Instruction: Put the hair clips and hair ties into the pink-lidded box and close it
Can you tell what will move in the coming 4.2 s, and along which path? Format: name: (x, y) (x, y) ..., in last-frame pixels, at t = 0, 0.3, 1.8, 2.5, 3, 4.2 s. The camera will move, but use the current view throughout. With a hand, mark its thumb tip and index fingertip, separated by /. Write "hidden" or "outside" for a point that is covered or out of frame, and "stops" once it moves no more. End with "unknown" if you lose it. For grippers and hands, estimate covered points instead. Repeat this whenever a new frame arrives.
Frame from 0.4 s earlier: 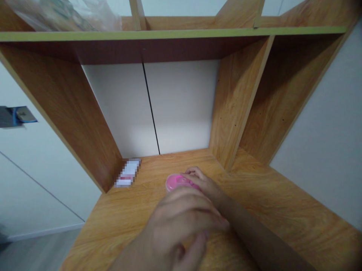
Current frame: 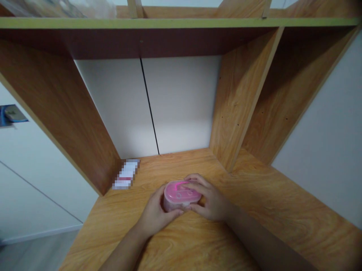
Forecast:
pink oval tray: (182, 192) (176, 192) (184, 200) (181, 195) (181, 195) (224, 189)
small black hair ties: hidden hidden (194, 192) (190, 187) (189, 187) (231, 181)
small pale hair ties: hidden hidden (186, 194) (182, 189) (182, 188) (223, 182)
left hand: (182, 213)/(174, 184) (183, 211)/(175, 189) (185, 222)/(180, 192) (180, 214)/(173, 182) (180, 213)/(173, 183) (180, 212)/(171, 180)
right hand: (189, 209)/(182, 187) (187, 209)/(181, 196) (201, 180)/(194, 175) (195, 185)/(194, 184) (195, 187)/(196, 189) (235, 179)/(236, 184)

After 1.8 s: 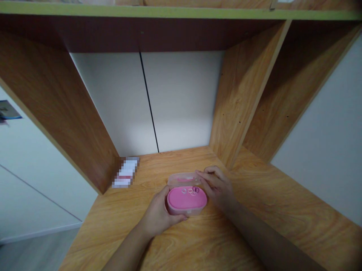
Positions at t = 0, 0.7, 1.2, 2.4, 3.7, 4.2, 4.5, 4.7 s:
clear plastic box with hinged lid and pink handle: (186, 200) (183, 196) (182, 196) (181, 193) stops
pink oval tray: (187, 198) (183, 193) (183, 193) (225, 186) (273, 181) (272, 179) (267, 180) (255, 178)
small black hair ties: (196, 190) (191, 185) (191, 184) (234, 179) (282, 197) stops
small pale hair ties: (188, 191) (184, 187) (184, 186) (225, 179) hidden hidden hidden hidden
left hand: (187, 219)/(182, 190) (182, 211)/(174, 180) (182, 210)/(174, 181) (181, 210)/(172, 178) stops
right hand: (203, 177)/(196, 173) (197, 183)/(195, 181) (196, 184)/(197, 187) (237, 176)/(238, 181) (294, 190)/(295, 190) (289, 194)/(289, 188) (290, 188)/(287, 184) unknown

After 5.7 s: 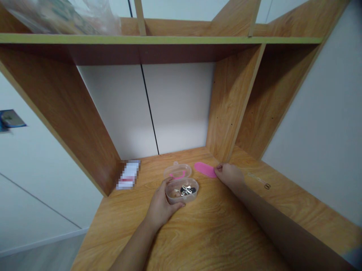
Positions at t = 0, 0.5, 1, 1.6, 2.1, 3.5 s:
clear plastic box with hinged lid and pink handle: (182, 190) (180, 191) (177, 193) (178, 192) (178, 192) (195, 188)
right hand: (217, 170)/(218, 172) (189, 189)/(187, 192) (178, 188)/(178, 187) (183, 191)/(183, 192) (181, 194)/(180, 192) (202, 193)/(195, 183)

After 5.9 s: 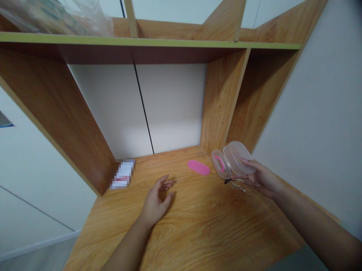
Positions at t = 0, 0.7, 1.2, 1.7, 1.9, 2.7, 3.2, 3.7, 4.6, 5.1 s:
black hair clip: hidden (229, 168) (229, 168) (228, 168) (228, 169) (228, 169) (226, 164) (222, 168) (215, 176) (200, 171)
black hair clip: hidden (228, 179) (228, 179) (228, 179) (228, 179) (228, 179) (228, 179) (224, 178) (215, 176) (199, 171)
left hand: (172, 192)/(168, 177) (170, 189)/(161, 171) (172, 190)/(166, 172) (169, 189)/(167, 175) stops

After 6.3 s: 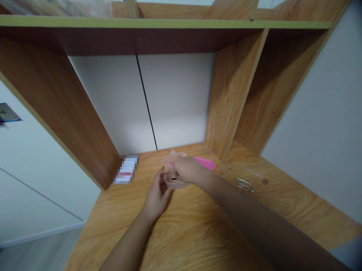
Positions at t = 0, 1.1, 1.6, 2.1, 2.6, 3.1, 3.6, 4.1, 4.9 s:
gold hair clips: (227, 171) (227, 171) (225, 169) (223, 172) (223, 172) (217, 170) (193, 163) (174, 176) (187, 179)
right hand: (175, 174)/(177, 173) (232, 166)/(230, 165) (227, 169)/(224, 168) (225, 167)/(221, 170) (220, 175)/(228, 177) (215, 173)/(219, 175) (193, 167)/(196, 166) (177, 177)/(182, 175) (196, 164)/(194, 165)

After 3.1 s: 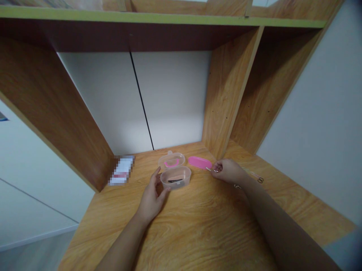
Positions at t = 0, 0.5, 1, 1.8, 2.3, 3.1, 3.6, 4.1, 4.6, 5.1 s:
gold hair clips: (213, 169) (189, 163) (170, 176) (182, 180) (182, 180) (182, 180) (182, 180) (182, 180) (182, 180) hidden
silver hair clips: (238, 186) (238, 186) (238, 186) (238, 186) (238, 186) (238, 186) (242, 188) (237, 187) (201, 171) (169, 178)
right hand: (212, 173)/(216, 174) (190, 167)/(192, 166) (173, 178)/(178, 175) (192, 164)/(190, 165) unknown

